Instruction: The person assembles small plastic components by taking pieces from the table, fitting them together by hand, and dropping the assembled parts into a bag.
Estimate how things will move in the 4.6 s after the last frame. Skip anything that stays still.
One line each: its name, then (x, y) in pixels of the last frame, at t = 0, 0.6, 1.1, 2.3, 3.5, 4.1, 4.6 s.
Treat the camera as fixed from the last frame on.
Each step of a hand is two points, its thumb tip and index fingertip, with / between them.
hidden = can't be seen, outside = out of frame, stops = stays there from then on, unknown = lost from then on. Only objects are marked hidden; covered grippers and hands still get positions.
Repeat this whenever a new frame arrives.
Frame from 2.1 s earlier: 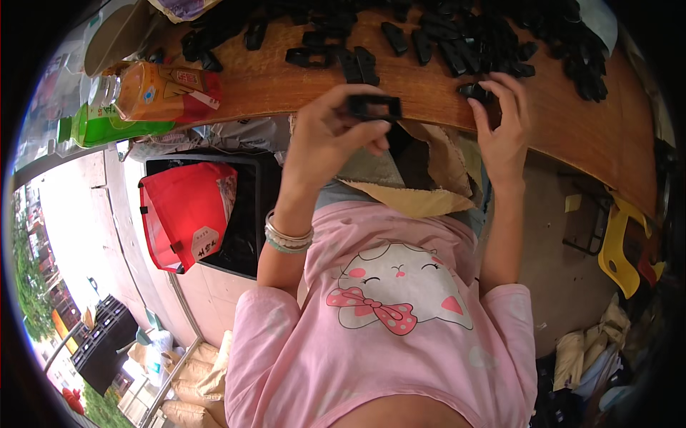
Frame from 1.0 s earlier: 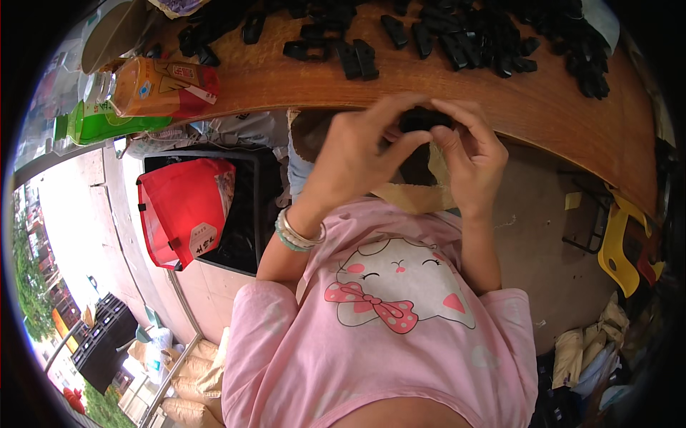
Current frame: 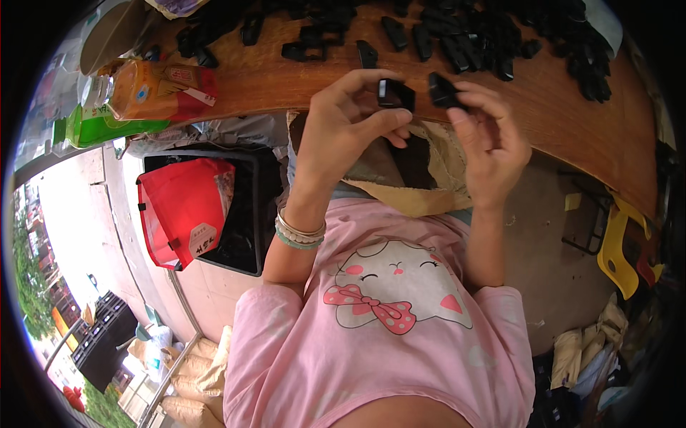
black plastic buckle frame: (396, 95) (403, 112) hidden hidden hidden hidden hidden
black plastic insert: (445, 93) (426, 112) hidden hidden hidden hidden hidden
black plastic buckle frame: (303, 51) (303, 51) (303, 51) (300, 62) (374, 71) (392, 92) hidden
black plastic insert: (394, 33) (394, 33) (394, 33) (394, 33) (393, 67) (410, 90) hidden
black plastic buckle frame: (322, 36) (322, 36) (322, 36) (322, 36) (322, 36) (322, 36) (355, 42)
left hand: (405, 107)/(393, 77) (418, 129)/(415, 89) (383, 63)/(361, 62) (328, 64)/(327, 53) (381, 90)/(382, 65) (376, 78)/(373, 54) (353, 57)/(350, 43)
right hand: (448, 111)/(458, 94) (422, 118)/(428, 88) (436, 48)/(416, 28) (415, 108)/(404, 93) (402, 78)/(401, 58) (408, 100)/(407, 74) (451, 67)/(459, 52)

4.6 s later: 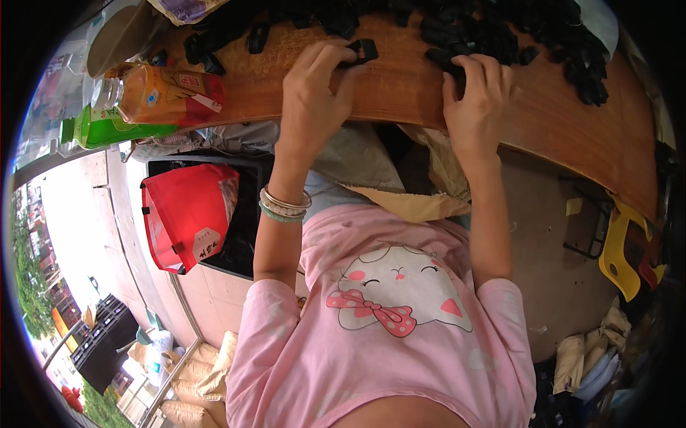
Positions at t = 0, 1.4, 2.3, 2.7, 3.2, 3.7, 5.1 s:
black plastic buckle frame: (356, 52) (405, 80) (407, 85) hidden hidden hidden hidden
black plastic insert: (444, 61) (427, 79) (428, 81) hidden hidden hidden hidden
black plastic buckle frame: (340, 24) (340, 24) (340, 24) (343, 30) (349, 55) (377, 72) hidden
black plastic insert: hidden hidden hidden (438, 33) (424, 37) (436, 55) hidden
left hand: (355, 66)/(352, 53) (413, 96)/(410, 67) (408, 102)/(415, 67) (359, 57)/(357, 31) (357, 64)/(346, 45) (377, 81)/(372, 57) (363, 29)/(348, 25)
right hand: (450, 75)/(457, 60) (430, 90)/(426, 70) (423, 93)/(427, 64) (417, 131)/(416, 118) (422, 56)/(418, 40) (432, 65)/(432, 46) (410, 57)/(400, 43)

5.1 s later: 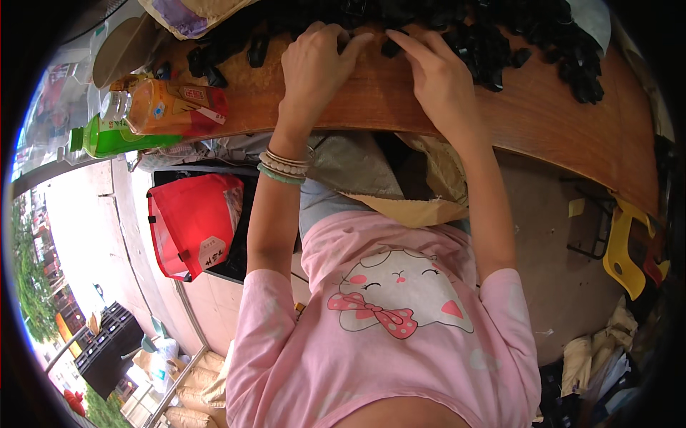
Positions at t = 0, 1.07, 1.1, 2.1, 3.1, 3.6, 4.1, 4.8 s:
black plastic buckle frame: (343, 41) (385, 77) (386, 77) hidden hidden hidden hidden hidden
black plastic insert: (393, 45) (410, 73) (411, 75) hidden hidden hidden hidden hidden
black plastic buckle frame: hidden hidden hidden (383, 14) (404, 72) (404, 74) hidden hidden
black plastic insert: hidden hidden hidden (446, 56) (421, 67) (425, 74) hidden hidden
bunch of black plastic parts: hidden hidden hidden (326, 8) (326, 8) (326, 8) (303, 10) (343, 26)
left hand: (357, 40)/(343, 37) (399, 90)/(396, 68) (398, 90)/(395, 68) (374, 14)/(377, 2) (407, 80)/(399, 60) (408, 87)/(405, 62) (310, 20)/(274, 13) (370, 43)/(326, 18)
right hand: (404, 66)/(393, 53) (418, 92)/(412, 80) (418, 93)/(412, 81) (448, 64)/(451, 53) (424, 80)/(429, 69) (417, 83)/(418, 59) (395, 128)/(388, 108) (382, 27)/(387, 0)

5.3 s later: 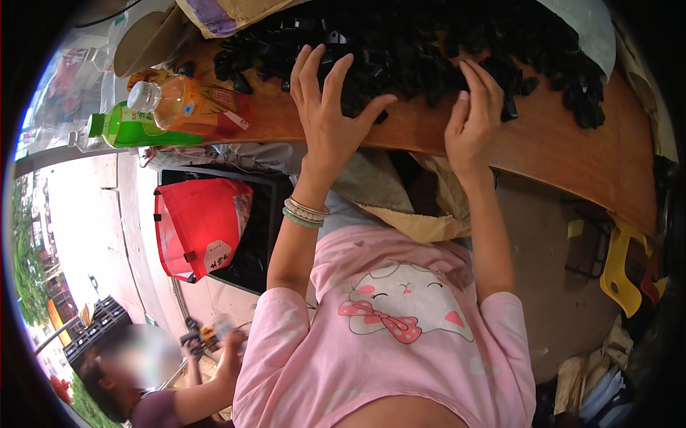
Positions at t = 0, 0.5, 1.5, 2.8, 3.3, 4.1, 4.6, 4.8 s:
black plastic buckle frame: hidden (433, 60) (435, 114) hidden hidden hidden hidden hidden
black plastic buckle frame: hidden hidden hidden hidden (421, 123) (440, 140) hidden hidden
black plastic insert: hidden hidden hidden (485, 104) (462, 107) (457, 140) hidden hidden
black plastic insert: hidden hidden hidden hidden hidden hidden (497, 103) (473, 103)
left hand: (385, 92)/(353, 57) (419, 56)/(421, 44) (443, 131)/(436, 100) (375, 51)/(375, 45) (421, 139)/(416, 113) (444, 151)/(443, 130) (414, 68)/(402, 60) (435, 89)/(421, 80)
right hand: (456, 93)/(457, 63) (437, 108)/(441, 93) (462, 126)/(468, 116) (481, 110)/(488, 98) (463, 117)/(469, 100) (448, 147)/(449, 124) (500, 118)/(501, 105) (487, 118)/(483, 101)

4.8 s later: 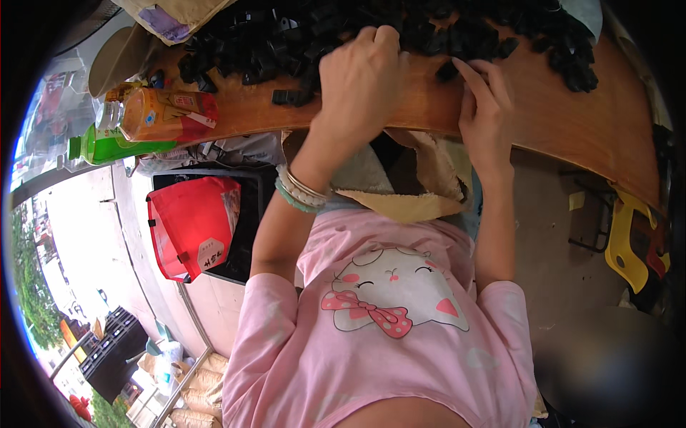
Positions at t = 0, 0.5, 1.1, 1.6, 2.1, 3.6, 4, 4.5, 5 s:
black plastic buckle frame: hidden (407, 88) (430, 97) hidden hidden hidden hidden hidden hidden
black plastic insert: (448, 71) (428, 86) (449, 96) hidden hidden hidden hidden hidden hidden
black plastic buckle frame: hidden hidden hidden hidden (422, 77) (434, 103) hidden hidden hidden
black plastic insert: hidden hidden hidden hidden (482, 36) (453, 102) hidden hidden hidden
black plastic buckle frame: hidden hidden hidden hidden hidden hidden hidden (407, 71) (417, 92)
black plastic insert: hidden (485, 69) (485, 69) (485, 69) (485, 69) (485, 69) (485, 69) (474, 76) (435, 93)
left hand: (402, 60)/(386, 52) (423, 99)/(415, 80) (437, 113)/(435, 76) (368, 21)/(369, 8) (421, 82)/(417, 53) (428, 105)/(432, 87) (393, 49)/(375, 51) (416, 93)/(407, 83) (431, 111)/(423, 83)
right hand: (465, 86)/(458, 68) (439, 101)/(442, 80) (448, 105)/(447, 79) (414, 140)/(413, 123) (491, 52)/(477, 34) (446, 111)/(451, 81) (419, 134)/(417, 120) (478, 86)/(484, 78) (447, 103)/(445, 88)

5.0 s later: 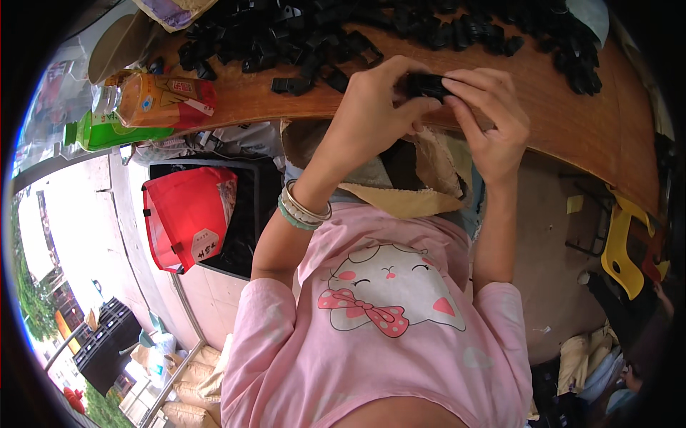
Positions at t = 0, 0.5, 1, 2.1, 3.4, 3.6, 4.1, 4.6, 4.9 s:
black plastic buckle frame: (418, 86) (415, 96) (398, 120) hidden hidden hidden hidden hidden hidden
black plastic insert: (437, 86) (435, 95) (414, 121) hidden hidden hidden hidden hidden hidden
black plastic buckle frame: hidden hidden hidden (349, 55) (344, 54) (354, 49) (365, 87) (381, 82) (380, 90)
black plastic insert: hidden hidden hidden hidden hidden (454, 34) (429, 66) (396, 79) (400, 86)
left hand: (432, 105)/(425, 77) (427, 109)/(424, 79) (392, 111)/(379, 92) (350, 89)/(335, 71) (347, 65)/(340, 44) (343, 54)/(345, 39) (361, 89)/(369, 67) (389, 98)/(390, 88) (390, 98)/(393, 81)
right hand: (449, 98)/(447, 82) (438, 109)/(438, 77) (419, 131)/(419, 107) (431, 100)/(431, 91) (402, 132)/(390, 113) (451, 57)/(443, 38) (433, 74)/(436, 58) (406, 95)/(405, 83) (407, 102)/(402, 90)

